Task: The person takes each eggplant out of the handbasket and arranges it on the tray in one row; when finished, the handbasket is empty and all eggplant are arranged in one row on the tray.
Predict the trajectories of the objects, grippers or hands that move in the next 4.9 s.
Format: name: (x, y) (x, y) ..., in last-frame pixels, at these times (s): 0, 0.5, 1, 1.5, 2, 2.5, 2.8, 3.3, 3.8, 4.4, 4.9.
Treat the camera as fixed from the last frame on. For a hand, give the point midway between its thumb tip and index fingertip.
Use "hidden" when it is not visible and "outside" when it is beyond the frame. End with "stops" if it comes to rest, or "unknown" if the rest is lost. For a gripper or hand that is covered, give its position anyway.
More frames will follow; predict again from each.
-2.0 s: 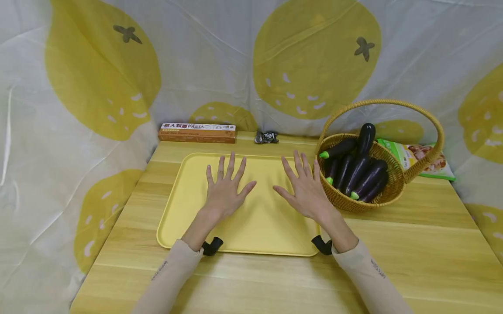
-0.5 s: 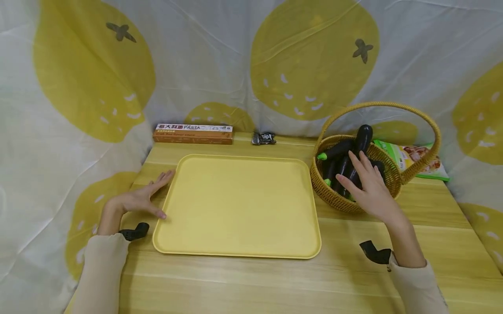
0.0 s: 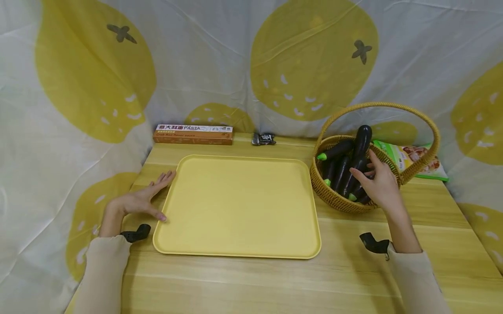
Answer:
dark purple eggplant: (352, 175) (352, 175) (351, 176) (348, 173) (342, 173) (344, 169) (342, 167) (344, 167) (345, 171) (343, 161) (321, 168)
right hand: (357, 158) (358, 163) (352, 166) (345, 167) (343, 172) (347, 169) (342, 167) (345, 168) (345, 170) (352, 164) (322, 166)

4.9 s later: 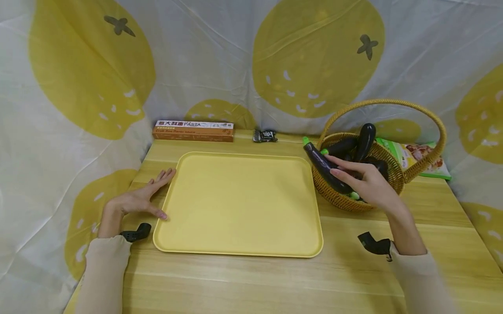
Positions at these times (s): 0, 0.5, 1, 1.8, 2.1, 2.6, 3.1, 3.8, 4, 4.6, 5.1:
dark purple eggplant: (325, 167) (263, 181) (225, 181) (198, 175) (197, 174) (197, 174) (209, 177) stops
dark purple eggplant: (377, 170) (377, 170) (377, 170) (377, 170) (377, 170) (377, 170) (377, 170) (377, 170) (377, 170) (371, 179) (371, 179)
right hand: (326, 165) (261, 174) (227, 178) (200, 177) (199, 180) (198, 182) (214, 178) (318, 169) (346, 167) (363, 174) (362, 181)

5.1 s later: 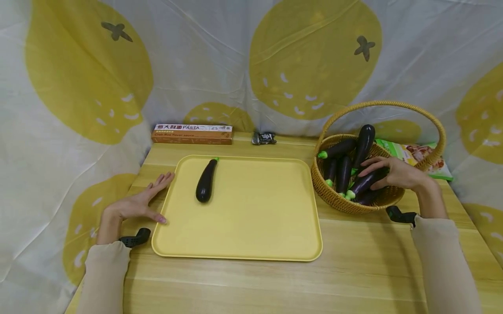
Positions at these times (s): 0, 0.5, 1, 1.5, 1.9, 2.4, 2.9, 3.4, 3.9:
dark purple eggplant: (367, 182) (366, 182) (363, 177) (353, 174) (303, 170) (253, 178) (223, 179) (207, 182) (204, 182)
right hand: (362, 183) (360, 183) (362, 178) (354, 174) (305, 165) (250, 169) (218, 171) (201, 180) (199, 181)

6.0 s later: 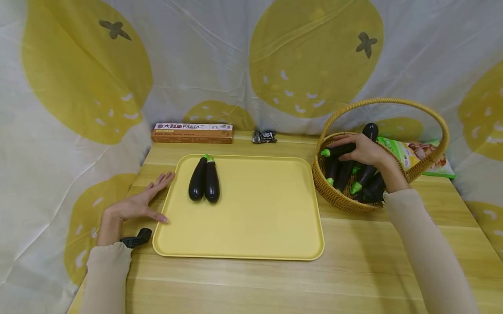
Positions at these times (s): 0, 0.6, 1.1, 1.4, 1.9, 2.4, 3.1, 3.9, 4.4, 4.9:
dark purple eggplant: (340, 149) (341, 150) (347, 160) (331, 168) (264, 185) (235, 185) (235, 177) (244, 181) (225, 178) (216, 177)
right hand: (330, 153) (327, 153) (331, 164) (315, 172) (255, 191) (225, 191) (224, 172) (237, 171) (222, 170) (211, 169)

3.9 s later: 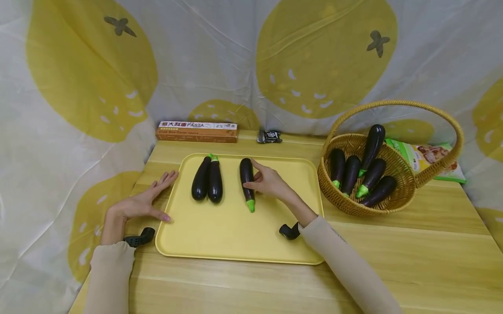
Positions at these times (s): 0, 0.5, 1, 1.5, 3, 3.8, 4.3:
dark purple eggplant: (248, 181) (229, 178) (219, 177) stops
dark purple eggplant: (373, 147) (373, 147) (373, 147) (373, 147) (372, 148) (375, 151) (374, 183)
right hand: (241, 171) (226, 170) (215, 169) (235, 167) (370, 132) (372, 130) (366, 159)

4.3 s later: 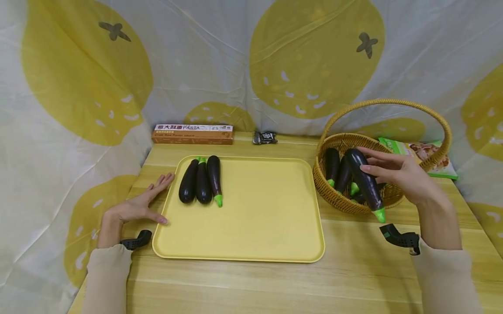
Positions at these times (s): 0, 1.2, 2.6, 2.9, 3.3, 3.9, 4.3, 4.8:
dark purple eggplant: (365, 181) (234, 178) (222, 180) stops
right hand: (359, 158) (224, 161) (219, 171) (228, 176) (273, 179) (346, 160) (342, 162) (342, 163)

